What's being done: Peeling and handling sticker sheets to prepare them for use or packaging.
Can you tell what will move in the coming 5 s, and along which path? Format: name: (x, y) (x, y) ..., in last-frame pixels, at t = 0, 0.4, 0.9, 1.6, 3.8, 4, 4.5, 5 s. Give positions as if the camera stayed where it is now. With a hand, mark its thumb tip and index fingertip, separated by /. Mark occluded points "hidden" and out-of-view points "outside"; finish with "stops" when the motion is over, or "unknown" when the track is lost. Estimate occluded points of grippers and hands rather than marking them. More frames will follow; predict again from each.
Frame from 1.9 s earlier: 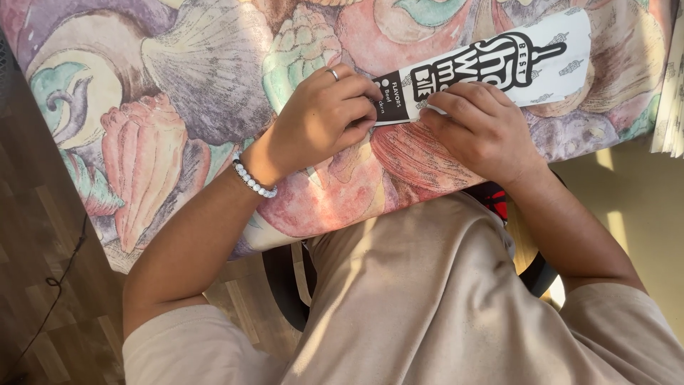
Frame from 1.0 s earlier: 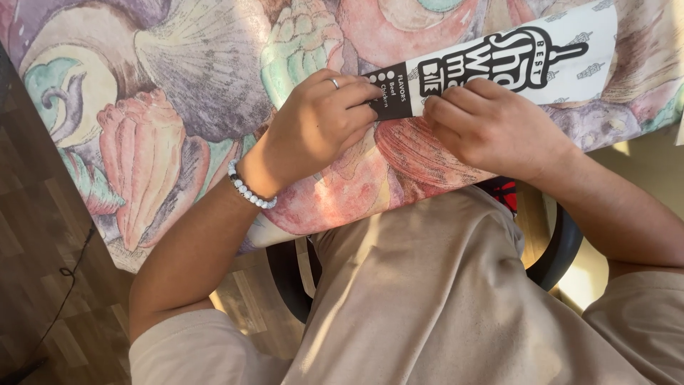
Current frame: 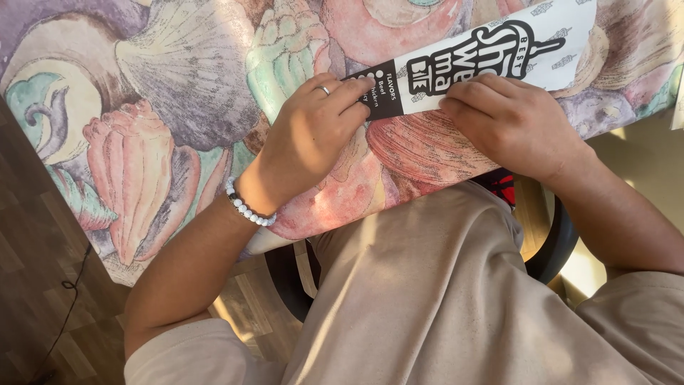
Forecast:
folded black-and-white shawarma wrapper: (472, 60) (469, 63) (468, 63) (466, 64) (458, 62) (464, 60) stops
left hand: (356, 107)/(360, 114) (352, 106)/(361, 114) (356, 104)/(360, 113) (350, 105)/(352, 117) (345, 121)/(394, 99) (352, 123)/(401, 104) (357, 108)/(389, 104) (363, 108)/(388, 105)
right hand: (450, 102)/(449, 103) (483, 94)/(475, 98) (512, 93)/(495, 93) (523, 89)/(512, 89) outside/(580, 23) (462, 99)/(453, 95) (519, 88)/(517, 86) (516, 86)/(513, 87)

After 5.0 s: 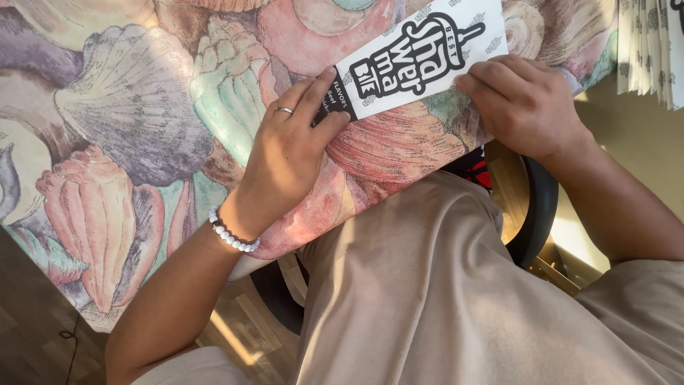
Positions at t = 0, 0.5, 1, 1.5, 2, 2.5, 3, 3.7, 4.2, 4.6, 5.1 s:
folded black-and-white shawarma wrapper: (410, 62) (411, 62) (413, 61) (412, 61) (410, 66) (408, 61) (408, 49) (390, 81) (397, 87) outside outside
left hand: (315, 124)/(340, 116) (311, 123)/(340, 116) (309, 132)/(372, 101) (315, 126)/(358, 105) (324, 129)/(362, 106) (336, 127)/(372, 99) (309, 126)/(323, 115) (347, 85)/(334, 78) (341, 62)/(342, 53) outside outside
right hand: (465, 78)/(461, 80) (464, 83)/(464, 80) (444, 92)/(437, 90) (457, 85)/(450, 89) (442, 20)/(408, 25) (451, 88)/(442, 89) (413, 75)/(363, 64) (403, 65)/outside outside outside outside

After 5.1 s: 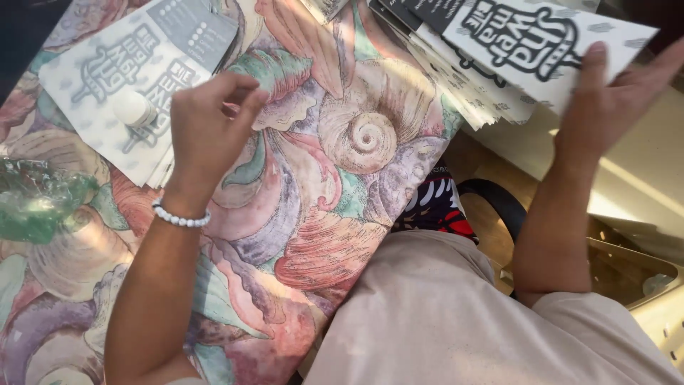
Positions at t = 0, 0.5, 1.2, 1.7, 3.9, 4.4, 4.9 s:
folded black-and-white shawarma wrapper: (520, 40) (456, 32) (456, 32) (456, 32) (456, 32) (456, 32) hidden
unfolded printed shawarma wrapper sheet: (139, 75) (139, 75) (139, 75) (128, 71) (145, 109) (93, 105) (182, 146)
small white glue stick: (133, 109) (133, 109) hidden hidden hidden (138, 131) hidden
left hand: (271, 88)/(261, 89) (189, 152)/(151, 125) (171, 156)/(155, 148) (179, 167)/(129, 158) (147, 148)/(126, 140) (56, 124)/(74, 154) (191, 224)/(166, 204)
right hand: (600, 48)/outside (492, 40)/outside (179, 151)/(188, 146) (142, 108)/(154, 108) unknown

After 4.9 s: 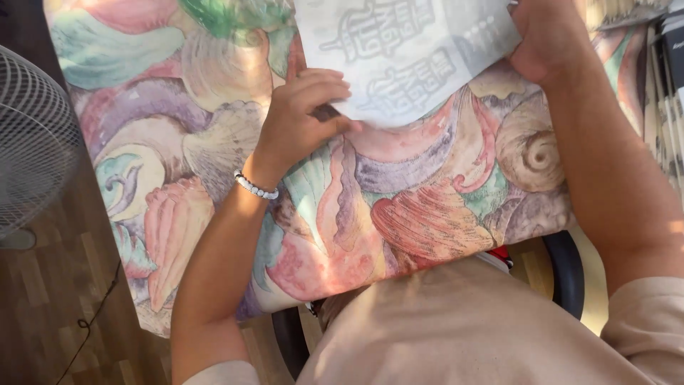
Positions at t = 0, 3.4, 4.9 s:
unfolded printed shawarma wrapper sheet: (398, 48) (379, 63) (388, 56)
left hand: (354, 120)/(347, 87) (325, 77)/(323, 65) (338, 91)/(337, 79)

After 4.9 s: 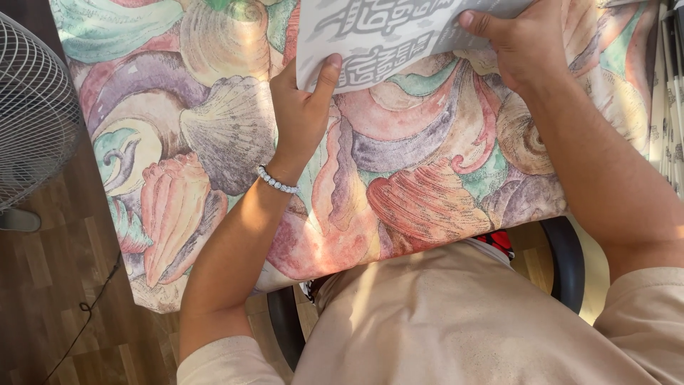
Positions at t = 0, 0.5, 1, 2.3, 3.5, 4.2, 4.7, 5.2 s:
unfolded printed shawarma wrapper sheet: (390, 30) (388, 36) (438, 134) (404, 135) (405, 143) stops
left hand: (336, 61)/(337, 50) (334, 60)/(340, 60) (358, 165)/(360, 147) (313, 82)/(323, 84) (315, 88)/(314, 94) (330, 116)/(346, 87) (330, 118)/(347, 80) (337, 115)/(368, 82)

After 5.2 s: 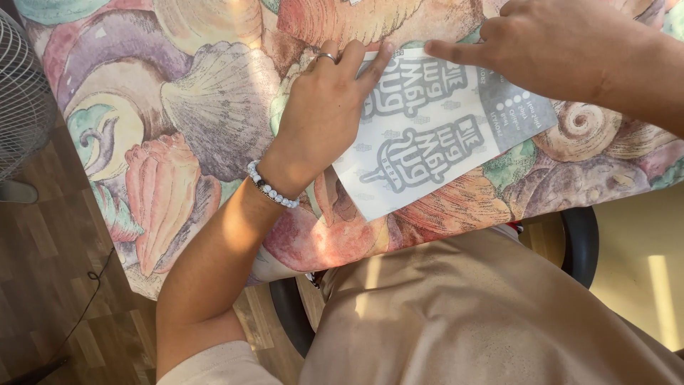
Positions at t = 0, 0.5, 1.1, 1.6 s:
left hand: (350, 87)/(388, 46) (361, 87)/(384, 44) (359, 89)/(391, 48) (345, 81)/(366, 45)
right hand: (525, 39)/(432, 43) (528, 34)/(451, 41) (616, 28)/(609, 52) (529, 53)/(506, 39)

